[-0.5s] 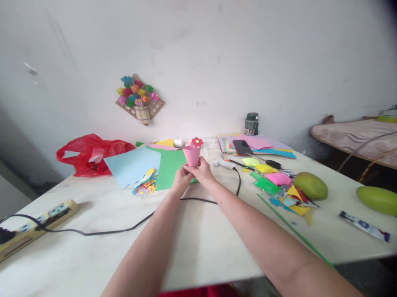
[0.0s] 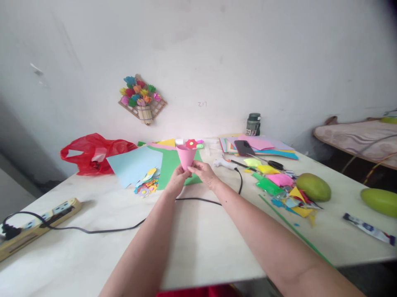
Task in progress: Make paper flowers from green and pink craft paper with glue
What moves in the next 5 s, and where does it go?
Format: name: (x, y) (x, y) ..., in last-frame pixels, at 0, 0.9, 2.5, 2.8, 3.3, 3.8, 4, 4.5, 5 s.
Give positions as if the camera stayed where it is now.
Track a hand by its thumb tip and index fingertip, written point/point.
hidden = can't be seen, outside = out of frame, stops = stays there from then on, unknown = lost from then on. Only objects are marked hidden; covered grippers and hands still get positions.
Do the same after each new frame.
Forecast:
pink paper cone with red flower: (186, 156) (191, 156) (181, 155) (177, 154) (179, 155) (179, 156) (179, 156) (189, 156) (183, 156)
left hand: (192, 171)/(192, 167) (198, 169)/(197, 167) (183, 166)/(179, 164) stops
right hand: (189, 168)/(187, 167) (194, 168)/(193, 168) (181, 166)/(180, 164) (182, 165)/(180, 161) (188, 154)/(184, 160) (173, 192)/(179, 192) (191, 155)/(191, 158) (188, 162)/(187, 158) (190, 162)/(190, 157)

